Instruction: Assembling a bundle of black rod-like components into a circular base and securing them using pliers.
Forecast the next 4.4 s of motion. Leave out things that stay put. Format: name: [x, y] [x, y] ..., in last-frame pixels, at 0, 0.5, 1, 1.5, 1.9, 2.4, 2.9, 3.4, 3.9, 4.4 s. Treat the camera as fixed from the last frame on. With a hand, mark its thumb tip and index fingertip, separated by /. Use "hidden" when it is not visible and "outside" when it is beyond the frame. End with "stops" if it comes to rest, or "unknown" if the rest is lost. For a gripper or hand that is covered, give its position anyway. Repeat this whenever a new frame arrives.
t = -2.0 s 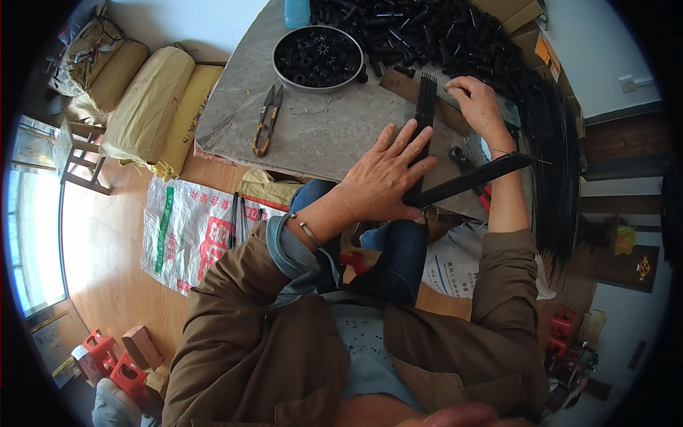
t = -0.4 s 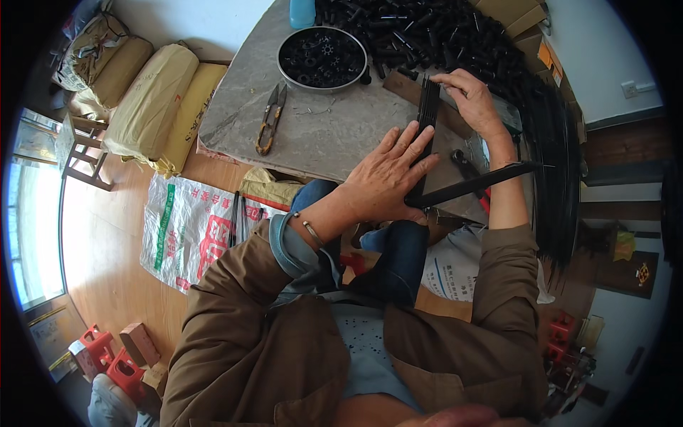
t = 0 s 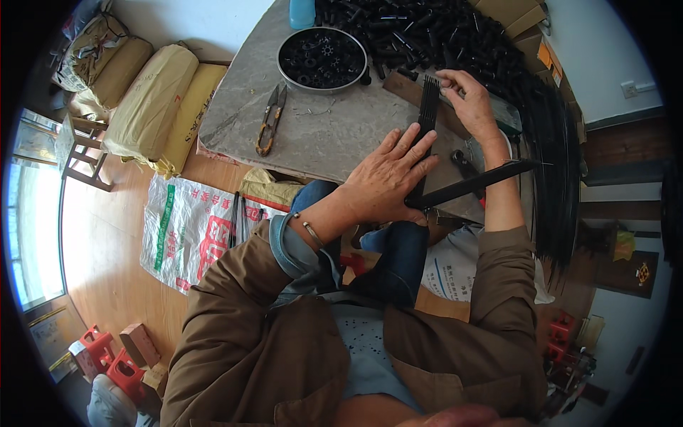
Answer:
bundle of black umbrella ribs: [419, 194] [416, 201] [411, 205] [410, 208] [411, 210] [411, 209] [411, 208] [411, 208] hidden hidden
left hand: [421, 219]/[436, 158] [413, 227]/[436, 165] [408, 232]/[431, 173] [409, 233]/[432, 173] [410, 235]/[426, 174] unknown
right hand: [448, 90]/[439, 78] [471, 86]/[469, 79] [503, 103]/[504, 102] [452, 99]/[450, 96] [449, 96]/[446, 94] [453, 97]/[449, 94] [449, 95]/[445, 92] [449, 96]/[447, 91] [446, 94]/[445, 91] [448, 89]/[446, 78]

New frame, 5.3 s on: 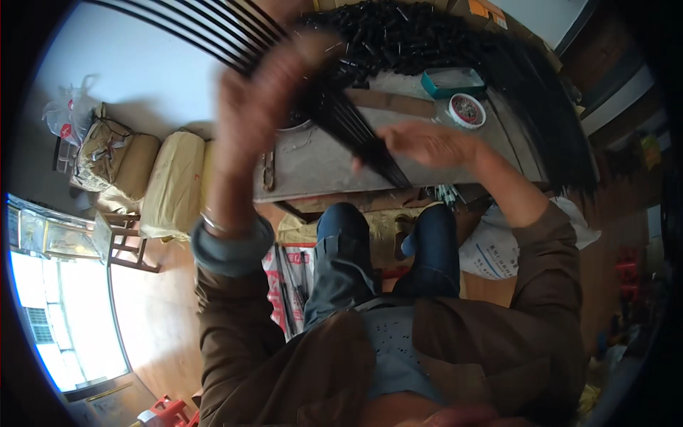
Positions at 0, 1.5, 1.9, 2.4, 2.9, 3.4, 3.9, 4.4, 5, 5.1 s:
bundle of black umbrella ribs: [315, 98] [400, 211] [407, 223] [432, 259] [413, 278] [418, 263] [418, 267] [421, 242] [423, 238] [425, 237]
left hand: [309, 67]/[324, 38] [405, 234]/[409, 236] [408, 259]/[412, 258] [451, 245]/[456, 241] [428, 226]/[432, 223] [425, 219]/[433, 210] [425, 230]/[436, 216] [395, 51]/[380, 48] [388, 62]/[379, 54] [392, 67]/[381, 60]
right hand: [374, 148]/[363, 143] [381, 278]/[378, 271] [386, 302]/[381, 295] [456, 238]/[426, 227] [474, 205]/[452, 192] [448, 207]/[450, 214] [413, 243]/[403, 235] [418, 224]/[407, 217] [422, 219]/[411, 213] [424, 219]/[414, 213]

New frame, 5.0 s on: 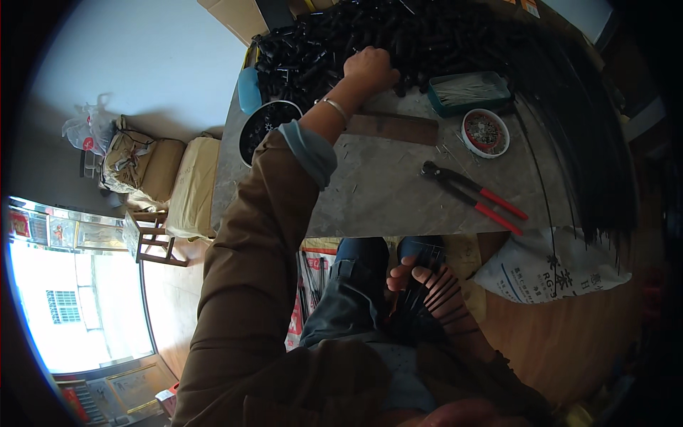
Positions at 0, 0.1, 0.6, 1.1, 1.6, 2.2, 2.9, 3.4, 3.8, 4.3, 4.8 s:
bundle of black umbrella ribs: [414, 290] [416, 290] [410, 290] [403, 303] [397, 308] [379, 317] [379, 325] stops
black plastic top cap with knobbed tip: hidden hidden [395, 79] [411, 74] [369, 164] [342, 233] [364, 227] [360, 231] [353, 230] [349, 230] [347, 231]
left hand: [392, 70]/[382, 60] [399, 75]/[386, 66] [399, 98]/[394, 85] [415, 97]/[406, 88] [377, 191]/[381, 177] [355, 240]/[372, 234] [379, 237]/[395, 231] [377, 247]/[389, 237] [373, 246]/[383, 233] stops
right hand: [417, 269]/[406, 261] [418, 270]/[408, 262] [412, 266]/[398, 262] [403, 275]/[387, 271] [402, 270]/[392, 269] [382, 282]/[372, 274] [377, 293]/[374, 285] [382, 286]/[375, 276] [382, 287]/[375, 280] stops

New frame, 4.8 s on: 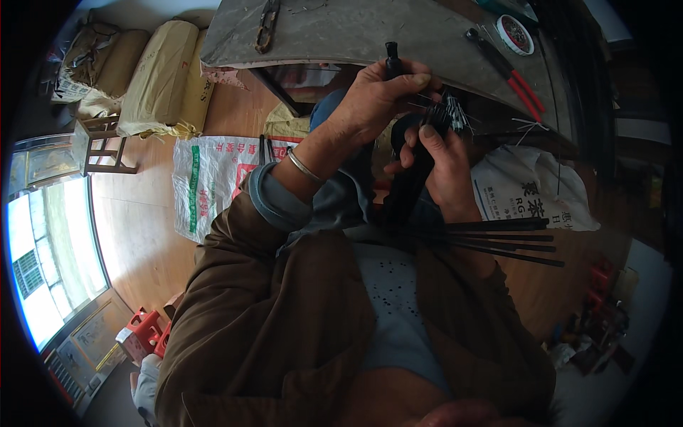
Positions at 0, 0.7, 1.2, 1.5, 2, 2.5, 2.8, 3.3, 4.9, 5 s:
bundle of black umbrella ribs: [413, 173] [413, 171] [413, 171] [412, 172] [416, 172] [417, 167] [416, 168] [417, 175] [415, 189] [416, 189]
black plastic top cap with knobbed tip: [394, 60] [394, 62] [395, 63] [392, 61] [392, 95] [392, 92] [395, 95] [390, 98] [393, 111] [393, 114]
black plastic runner sleeve: hidden hidden hidden hidden [420, 96] [426, 95] [425, 96] [421, 102] [430, 115] [431, 115]
left hand: [421, 77]/[428, 71] [421, 78]/[425, 74] [423, 80]/[427, 76] [421, 80]/[426, 77] [419, 114]/[418, 101] [420, 109]/[424, 100] [422, 111]/[423, 101] [421, 119]/[425, 111] [424, 131]/[429, 122] [424, 132]/[430, 123]
right hand: [428, 125]/[411, 126] [426, 124]/[409, 122] [425, 123]/[410, 121] [418, 126]/[413, 121] [419, 129]/[416, 121] [413, 133]/[404, 133] [413, 130]/[400, 135] [416, 140]/[401, 141] [424, 148]/[405, 137] [423, 147]/[406, 136]

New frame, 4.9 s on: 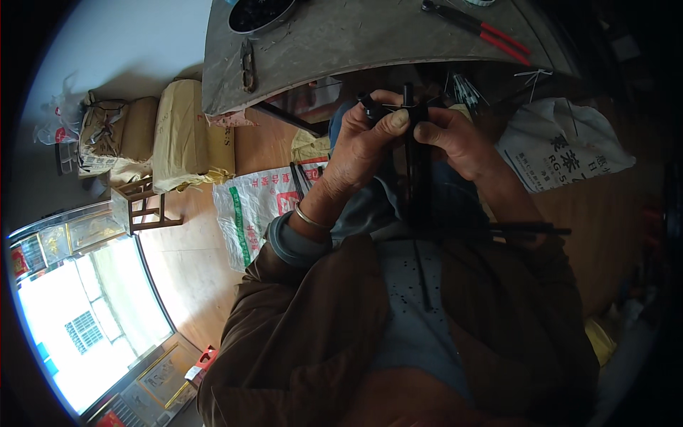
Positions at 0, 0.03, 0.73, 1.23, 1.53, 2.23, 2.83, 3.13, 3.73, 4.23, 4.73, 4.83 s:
black plastic top cap with knobbed tip: [369, 106] [370, 108] [370, 47] [405, 58] [402, 59] [403, 62] [405, 63] [399, 66] [399, 71] [408, 73] stops
left hand: [403, 114]/[407, 104] [404, 114]/[408, 105] [362, 32]/[405, 63] [407, 60]/[417, 60] [407, 57]/[416, 59] [424, 62]/[423, 58] [422, 58]/[418, 66] [406, 50]/[417, 61] [407, 109]/[401, 90] [412, 113]/[413, 90] stops
right hand: [414, 129]/[399, 126] [413, 129]/[399, 125] [402, 122]/[401, 100] [409, 114]/[406, 110] [407, 110]/[406, 109] [408, 111]/[408, 111] [407, 112]/[405, 105] [412, 110]/[405, 104] [411, 116]/[406, 105] [416, 127]/[409, 120] [411, 131]/[415, 122] [410, 131]/[414, 123]

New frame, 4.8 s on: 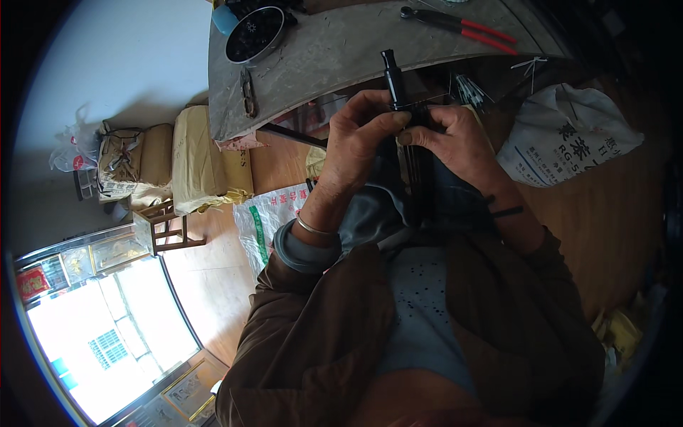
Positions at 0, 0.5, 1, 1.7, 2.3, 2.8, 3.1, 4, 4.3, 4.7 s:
bundle of black umbrella ribs: [416, 171] [418, 171] [417, 172] [415, 173] [420, 172] [422, 174] [421, 174] [406, 152] stops
black plastic top cap with knobbed tip: [394, 80] [397, 78] [400, 79] [393, 83] [396, 81] [399, 87] [397, 87] [391, 59] [391, 60] [381, 63]
left hand: [400, 118]/[397, 101] [403, 116]/[401, 100] [403, 119]/[402, 97] [398, 121]/[398, 102] [396, 121]/[403, 101] [406, 130]/[404, 106] [401, 129]/[407, 101] [398, 89]/[394, 79] [398, 92]/[393, 80] [390, 96]/[382, 81]
right hand: [402, 139]/[406, 131] [405, 136]/[407, 131] [408, 133]/[408, 130] [409, 127]/[392, 125] [405, 137]/[398, 129] [415, 130]/[391, 126] [413, 129]/[389, 119] [402, 102]/[402, 82] [405, 108]/[402, 111] [397, 104]/[394, 116]

